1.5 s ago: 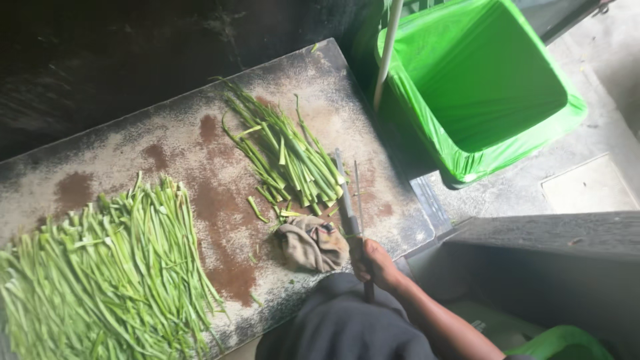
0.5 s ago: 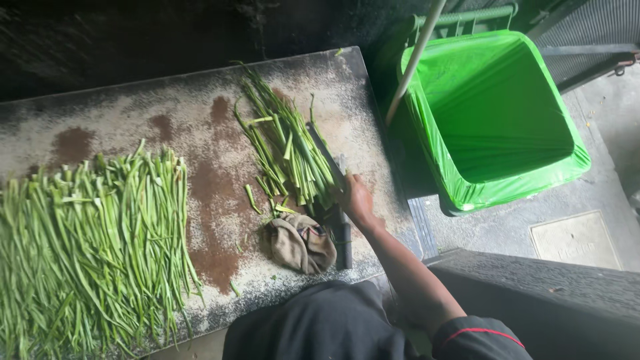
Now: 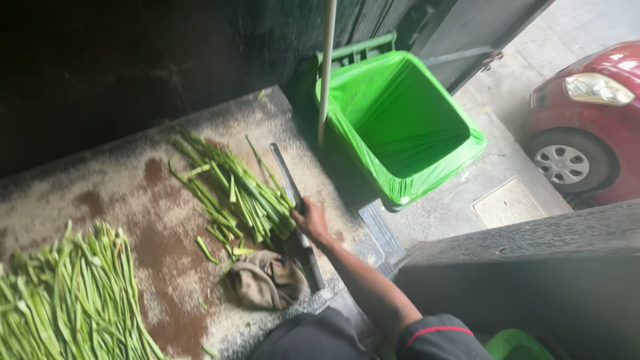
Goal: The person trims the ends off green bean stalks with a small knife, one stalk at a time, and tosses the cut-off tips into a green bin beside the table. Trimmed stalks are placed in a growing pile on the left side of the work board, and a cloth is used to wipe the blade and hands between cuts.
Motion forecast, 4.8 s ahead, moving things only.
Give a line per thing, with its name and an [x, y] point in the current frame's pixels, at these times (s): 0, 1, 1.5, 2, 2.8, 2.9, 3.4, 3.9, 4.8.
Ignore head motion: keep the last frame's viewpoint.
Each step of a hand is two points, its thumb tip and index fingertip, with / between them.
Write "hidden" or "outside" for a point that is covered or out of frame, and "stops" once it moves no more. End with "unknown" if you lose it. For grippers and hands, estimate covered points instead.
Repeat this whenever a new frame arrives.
long knife with black handle: [294, 195] [335, 235] [305, 238] [300, 297] [289, 278] [284, 277] [281, 267] [282, 261] [279, 259]
crumpled beige cloth: [265, 280] [234, 264] [227, 265] stops
long green stalk: [282, 203] [302, 236] [273, 290] [290, 301] [292, 270] [292, 270] [288, 262] [292, 260] [286, 254]
left hand: [276, 312]/[262, 293] [239, 286]/[206, 262] [274, 298]/[277, 274] [285, 318]/[275, 262] [284, 299]/[271, 267] [288, 298]/[274, 261] [279, 292]/[271, 261] [276, 290]/[274, 261] [274, 287]/[267, 265]
right hand: [285, 205]/[293, 198] [322, 255]/[323, 254] [305, 267]/[299, 266] [302, 304]/[301, 286] [297, 280]/[292, 275] [303, 262]/[293, 266] [288, 271]/[284, 272] [291, 265]/[286, 265] [288, 256]/[281, 263]

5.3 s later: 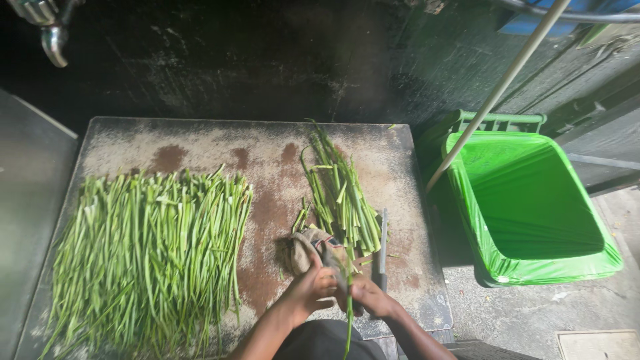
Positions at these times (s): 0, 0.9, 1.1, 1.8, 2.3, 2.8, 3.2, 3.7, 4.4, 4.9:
long knife with black handle: [336, 272] [317, 252] [345, 271] [355, 263] [357, 262] [307, 290] [309, 283] [270, 356] [328, 299] [347, 258]
crumpled beige cloth: [312, 250] [307, 257] [324, 259] stops
long green stalk: [349, 295] [264, 260] [269, 247] [344, 278] [350, 278] [326, 279] [323, 278] [277, 276] [268, 275] [335, 276]
left hand: [315, 257]/[340, 275] [267, 228]/[274, 227] [268, 227]/[270, 223] [339, 290]/[344, 258] [343, 293]/[346, 268] [318, 303]/[320, 278] [312, 298]/[314, 270] [273, 226]/[280, 237] [294, 230]/[284, 226] [332, 282]/[338, 263]
right hand: [356, 289]/[351, 306] [300, 259]/[307, 247] [332, 282]/[340, 270] [348, 283]/[342, 271] [359, 272]/[342, 273] [330, 294]/[317, 287] [328, 289]/[319, 291] [280, 348]/[297, 340] [334, 310]/[337, 322] [342, 279]/[335, 263]

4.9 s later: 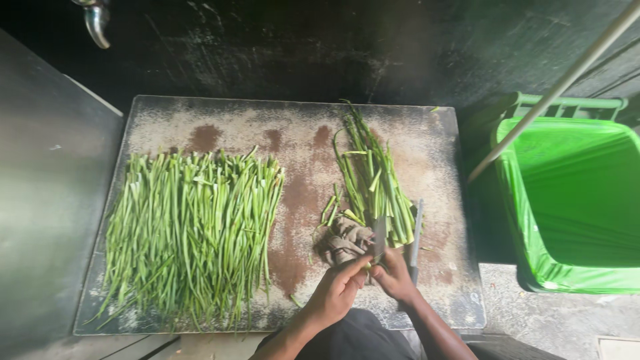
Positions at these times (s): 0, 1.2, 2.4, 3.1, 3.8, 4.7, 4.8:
long knife with black handle: [379, 250] [379, 247] [336, 272] [290, 337] [381, 279] [428, 293] [436, 296]
long green stalk: [366, 268] [385, 248] [344, 275] [284, 233] hidden hidden hidden
left hand: [363, 274]/[370, 256] [371, 278]/[372, 261] [344, 229]/[346, 242] [291, 186]/[270, 175] [307, 240]/[308, 206] [390, 225]/[402, 227] [393, 232]/[398, 232]
right hand: [373, 271]/[365, 253] [382, 261]/[368, 256] [340, 277]/[351, 290] [312, 345]/[300, 335] [392, 296]/[374, 302] [427, 307]/[406, 308] [436, 306]/[415, 307]

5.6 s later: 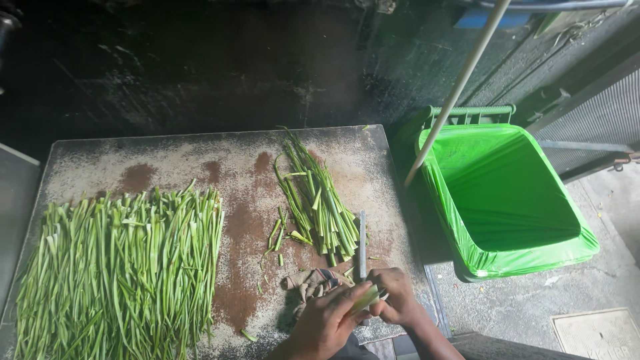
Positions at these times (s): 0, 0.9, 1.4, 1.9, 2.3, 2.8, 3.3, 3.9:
long knife with black handle: [378, 297] [349, 276] [341, 285] [307, 312] [321, 341] [351, 281] [339, 285] [332, 285]
long green stalk: [365, 299] [361, 272] [360, 276] [320, 280] [293, 257] [332, 298] [342, 291] [347, 282]
left hand: [367, 313]/[365, 282] [340, 302]/[346, 273] [348, 302]/[351, 278] [332, 230]/[338, 232] [304, 226]/[313, 221] [337, 305]/[346, 277] [337, 309]/[341, 275] [336, 305]/[338, 282]
right hand: [371, 309]/[375, 294] [366, 275]/[348, 282] [355, 288]/[342, 280] [315, 316]/[316, 322] [350, 338]/[338, 340] [350, 300]/[339, 287] [353, 285]/[337, 286] [350, 290]/[334, 282]

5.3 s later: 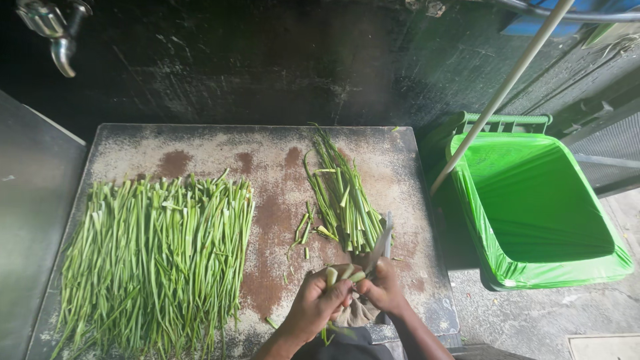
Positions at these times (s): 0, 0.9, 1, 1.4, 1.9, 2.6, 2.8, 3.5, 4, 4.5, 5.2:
long knife with black handle: [372, 262] [355, 282] [358, 277] [357, 272] [318, 294] [303, 314] [299, 319] [348, 270] [361, 264] [362, 273] [355, 267]
long green stalk: [345, 280] [355, 289] [357, 287] [356, 282] [328, 303] [239, 240] [236, 231] [341, 286] [353, 282] [365, 277] [359, 269]
left hand: [345, 282]/[357, 275] [359, 298]/[362, 276] [356, 298]/[359, 279] [350, 297]/[352, 290] [318, 276]/[325, 282] [249, 223]/[252, 233] [243, 212]/[240, 219] [337, 298]/[339, 270] [353, 295]/[351, 263] [356, 293]/[359, 275] [347, 293]/[349, 269]
right hand: [362, 284]/[359, 272] [368, 283]/[351, 286] [372, 279]/[350, 283] [365, 283]/[346, 289] [336, 291]/[339, 309] [276, 348]/[294, 350] [304, 312]/[307, 326] [349, 290]/[339, 275] [371, 271]/[351, 277] [367, 285]/[357, 282] [357, 276]/[343, 278]

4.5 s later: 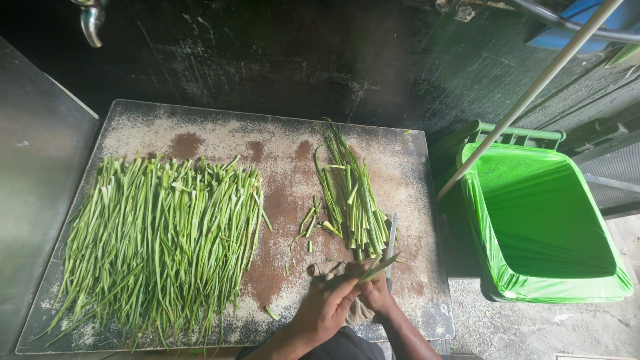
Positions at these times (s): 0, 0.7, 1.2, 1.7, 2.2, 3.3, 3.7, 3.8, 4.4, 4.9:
long knife with black handle: [364, 272] [358, 265] [324, 277] [260, 334] hidden [436, 296] [416, 301] [398, 296] [392, 286] [388, 283]
long green stalk: [368, 276] [363, 267] [335, 280] [270, 285] [245, 215] hidden hidden hidden hidden hidden
long green stalk: hidden hidden hidden hidden hidden [412, 293] [405, 300] [406, 300] [399, 289] [400, 282]
left hand: [359, 290]/[363, 273] [350, 290]/[354, 266] [322, 267]/[337, 270] [264, 241]/[272, 246] [260, 204]/[258, 206] [404, 306]/[416, 282] [405, 317]/[411, 282] [404, 316]/[407, 278] [389, 312]/[393, 273] [382, 308]/[385, 276]
right hand: [368, 283]/[358, 280] [360, 274]/[344, 275] [341, 283]/[339, 295] [275, 332]/[287, 333] [307, 333]/[299, 339] [422, 311]/[417, 299] [411, 306]/[405, 296] [409, 299]/[397, 294] [399, 287]/[383, 286] [398, 287]/[376, 285]

